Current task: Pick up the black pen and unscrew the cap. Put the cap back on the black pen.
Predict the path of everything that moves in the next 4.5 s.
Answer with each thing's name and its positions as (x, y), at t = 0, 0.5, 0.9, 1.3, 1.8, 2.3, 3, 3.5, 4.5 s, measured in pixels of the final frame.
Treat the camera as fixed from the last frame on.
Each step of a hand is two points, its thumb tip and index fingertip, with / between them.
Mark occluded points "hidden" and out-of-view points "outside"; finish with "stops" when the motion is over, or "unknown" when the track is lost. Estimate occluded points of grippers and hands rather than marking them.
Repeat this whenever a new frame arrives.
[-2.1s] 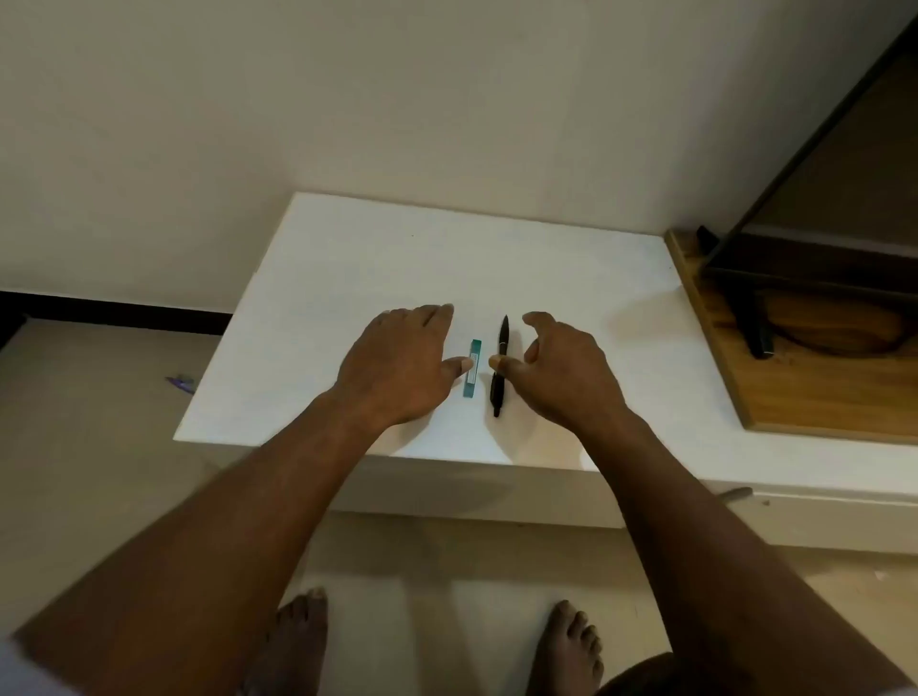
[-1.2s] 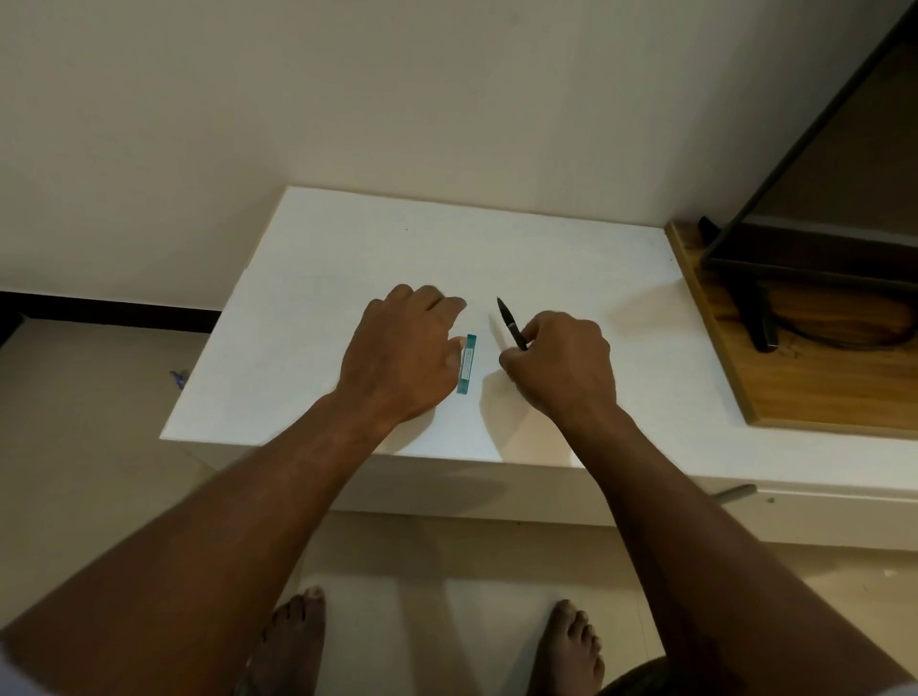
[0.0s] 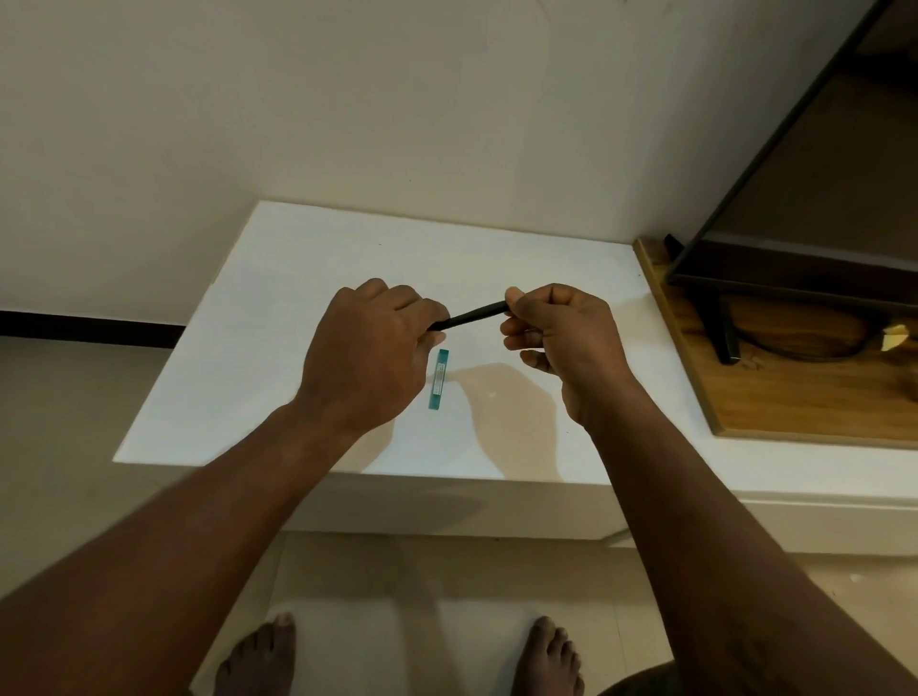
black mechanical pencil: (456, 320) (461, 322) (430, 315) (436, 330) (439, 329) (450, 332) (434, 333) (428, 335) (467, 350)
tiny pencil eraser: hidden hidden (484, 290) (489, 308) (492, 308) hidden hidden hidden hidden
left hand: (431, 328)/(436, 312) (439, 322)/(446, 311) (410, 312)/(418, 308) (419, 328)/(428, 324) (423, 329)/(432, 324) (435, 336)/(441, 324) (420, 332)/(428, 328) (420, 337)/(423, 335) (466, 335)/(461, 350)
right hand: (512, 290)/(511, 313) (520, 294)/(516, 313) (560, 308)/(552, 313) (542, 348)/(541, 352) (552, 284)/(553, 304) (507, 307)/(506, 325) (560, 299)/(554, 312) (521, 346)/(521, 348) (470, 321)/(479, 332)

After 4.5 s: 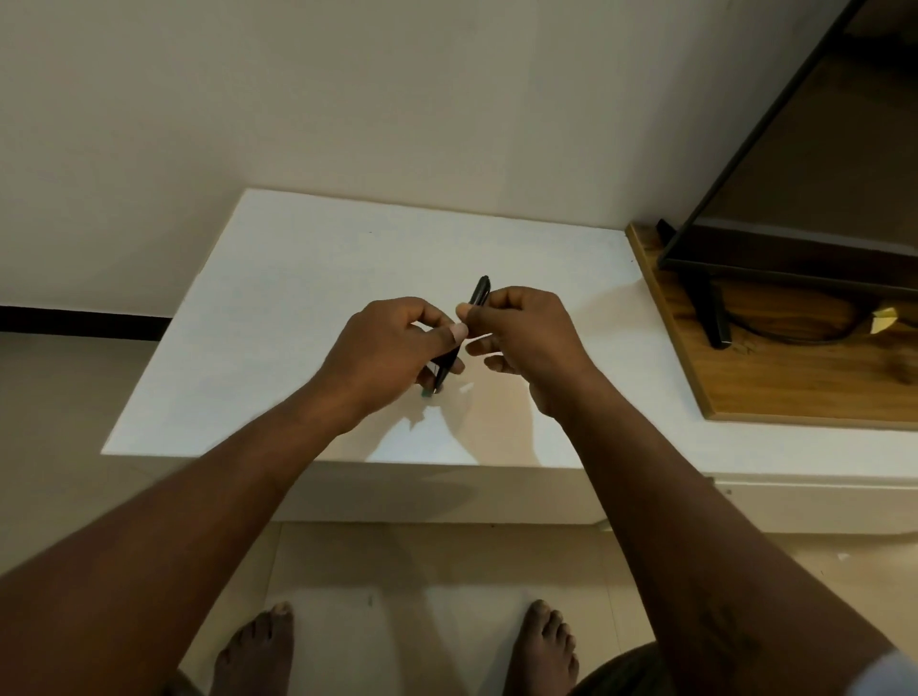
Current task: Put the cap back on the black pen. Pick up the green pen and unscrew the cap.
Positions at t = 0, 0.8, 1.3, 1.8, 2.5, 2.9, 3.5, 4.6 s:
black mechanical pencil: (459, 336) (474, 356) (468, 379) stops
green pencil lead case: (427, 389) (427, 389) (427, 389) (409, 356) (448, 326) (449, 325) (440, 338) (414, 318)
small green case cap: (434, 342) (434, 342) (434, 342) (424, 343) (464, 299) hidden hidden hidden
left hand: (458, 322)/(453, 337) (414, 338)/(412, 333) (449, 365)/(411, 362) (413, 366)/(389, 378) (432, 328)/(437, 339) (455, 334)/(439, 336) (458, 341)/(435, 347) (423, 319)/(434, 300)
right hand: (462, 307)/(471, 319) (474, 331)/(488, 298) (468, 357)/(484, 324) (472, 335)/(497, 309) (473, 316)/(466, 304) (464, 303)/(460, 310) (477, 302)/(470, 302) (461, 326)/(443, 324)

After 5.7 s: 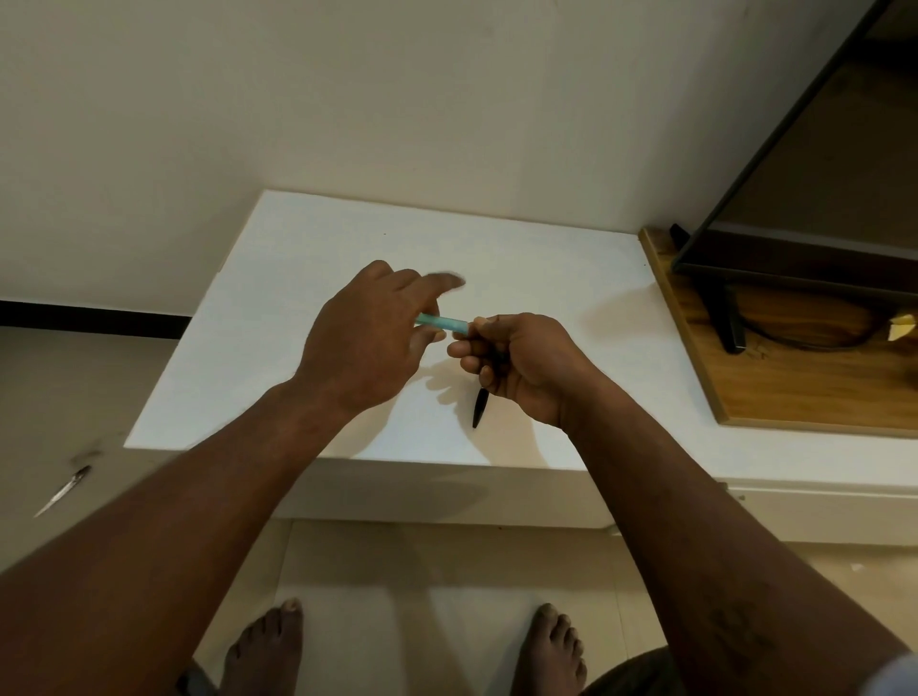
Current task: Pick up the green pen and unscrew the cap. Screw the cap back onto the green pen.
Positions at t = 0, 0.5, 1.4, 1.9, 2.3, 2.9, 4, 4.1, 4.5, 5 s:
green pencil lead case: (442, 323) (439, 322) (437, 316) (434, 315) (437, 316) (438, 315) (425, 306) (436, 307) (456, 314) (447, 311)
small green case cap: hidden hidden hidden hidden hidden hidden (523, 333) (517, 331) (490, 337) (482, 326)
thin pencil lead: hidden hidden hidden (466, 308) (469, 306) (469, 304) (546, 277) (547, 279) (521, 285) (517, 290)
left hand: (437, 327)/(447, 295) (435, 324)/(442, 289) (439, 320)/(442, 300) (437, 322)/(440, 307) (439, 326)/(441, 311) (440, 326)/(441, 310) (423, 321)/(433, 315) (430, 321)/(445, 318) (472, 325)/(469, 328) (470, 302)/(458, 324)
right hand: (484, 329)/(458, 337) (484, 327)/(460, 339) (478, 309)/(476, 321) (481, 304)/(480, 312) (490, 302)/(484, 307) (490, 297)/(488, 305) (544, 307)/(540, 297) (541, 310)/(541, 301) (517, 312)/(518, 308) (513, 316)/(517, 311)

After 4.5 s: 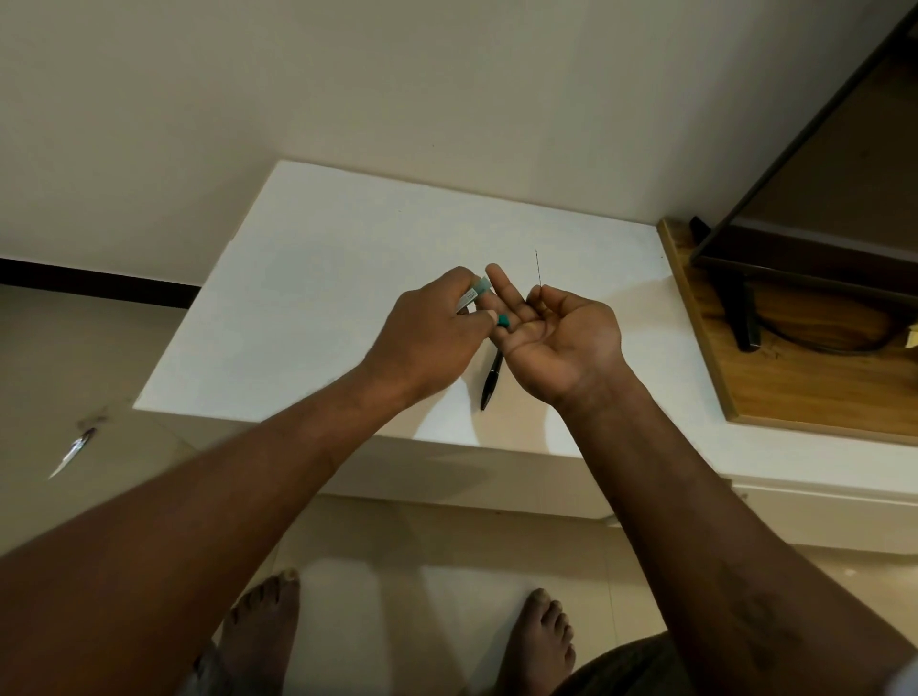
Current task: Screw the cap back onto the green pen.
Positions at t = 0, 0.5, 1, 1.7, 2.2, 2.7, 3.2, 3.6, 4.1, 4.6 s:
green pencil lead case: (470, 294) (461, 291) (433, 267) (433, 269) (432, 268) (427, 268) stops
small green case cap: (503, 320) (496, 308) (470, 281) (471, 284) (469, 284) (464, 284) (466, 287) (465, 287) (464, 286) (473, 285)
left hand: (486, 306)/(483, 309) (486, 282)/(472, 305) (460, 255)/(452, 287) (463, 259)/(450, 302) (460, 258)/(463, 289) (452, 257)/(456, 285) (456, 260)/(454, 287) (458, 260)/(456, 286) (456, 260)/(451, 292) (459, 263)/(455, 294)
right hand: (532, 296)/(533, 291) (528, 299)/(533, 294) (524, 289)/(520, 286) (506, 285)/(486, 280) (501, 302)/(485, 268) (491, 290)/(469, 276) (493, 294)/(468, 279) (495, 297)/(482, 286) (488, 291)/(463, 292) (470, 291)/(457, 297)

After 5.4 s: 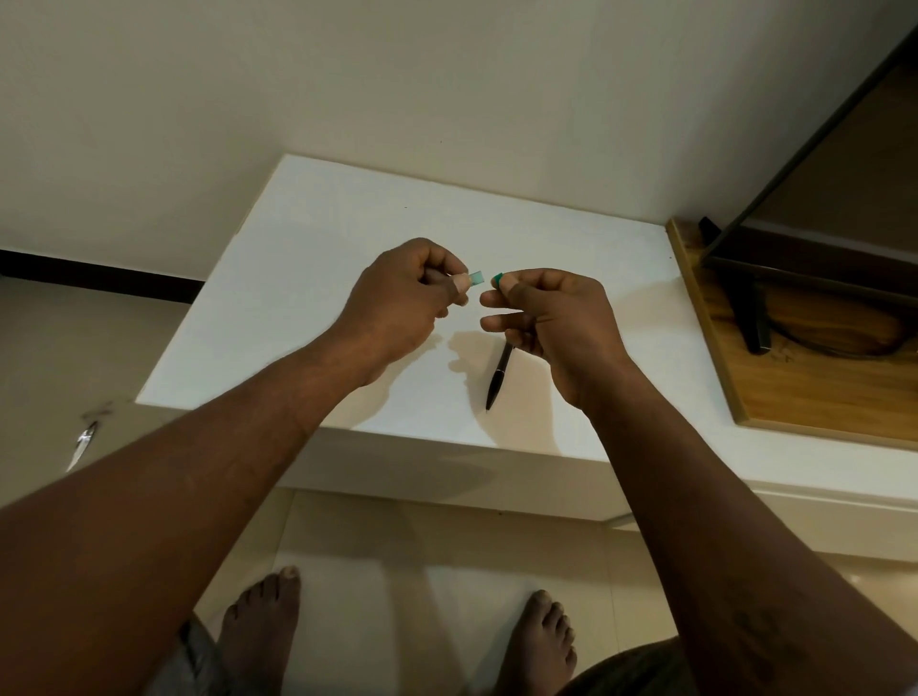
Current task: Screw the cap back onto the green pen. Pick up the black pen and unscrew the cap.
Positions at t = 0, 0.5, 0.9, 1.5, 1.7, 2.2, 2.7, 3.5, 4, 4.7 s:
green pencil lead case: (466, 281) (465, 281) (462, 285) (471, 296) (478, 299) (476, 308) (471, 311) (412, 318) stops
small green case cap: (496, 281) (488, 290) (487, 295) (489, 297) (491, 294) (487, 310) (478, 309) (416, 311) (409, 310) (406, 308)
left hand: (458, 274)/(462, 272) (459, 275)/(464, 275) (460, 279)/(463, 278) (469, 293)/(468, 293) (473, 297)/(470, 294) (470, 303)/(470, 301) (463, 302)/(458, 305) (422, 318)/(381, 325) (416, 322)/(387, 314) (416, 318)/(386, 308)
right hand: (507, 279)/(497, 284) (498, 289)/(488, 298) (498, 294)/(489, 302) (503, 293)/(494, 303) (507, 290)/(497, 299) (502, 305)/(495, 315) (490, 301)/(492, 317) (475, 348)/(512, 346) (457, 347)/(507, 350) (458, 351)/(504, 356)

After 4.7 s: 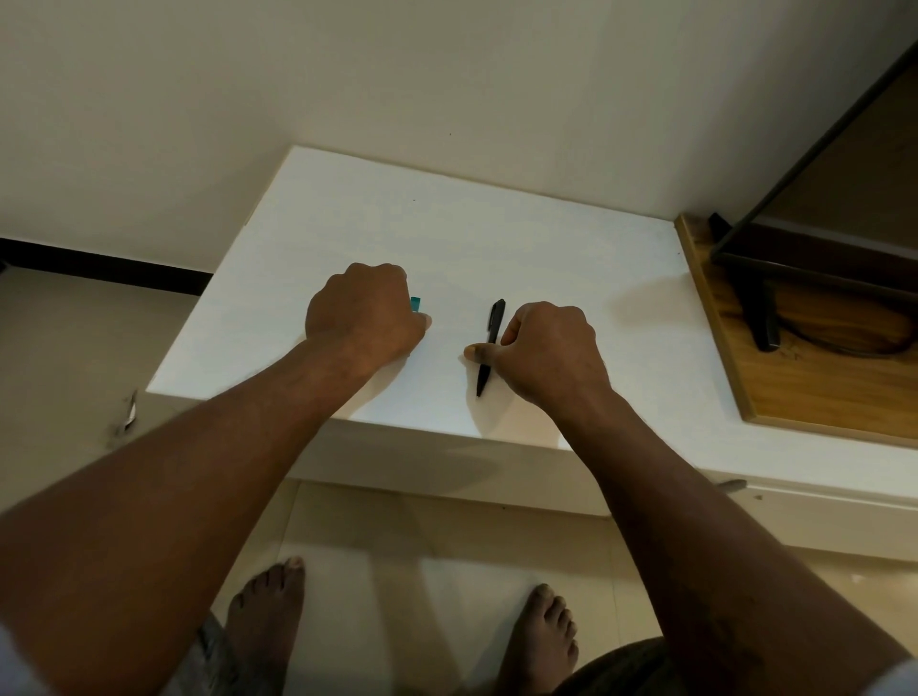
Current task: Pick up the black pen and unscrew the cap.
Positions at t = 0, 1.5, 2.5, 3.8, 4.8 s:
black mechanical pencil: (491, 344) (476, 305) (445, 300) (457, 274) (461, 276)
green pencil lead case: (415, 309) hidden (410, 348) hidden hidden
left hand: (424, 311)/(394, 302) (475, 264)/(467, 297) (473, 257)/(474, 268) (480, 279)/(476, 265) (479, 283)/(474, 268)
right hand: (466, 345)/(512, 350) (477, 321)/(487, 336) (539, 272)/(535, 229) (557, 243)/(556, 238) (550, 243)/(549, 240)

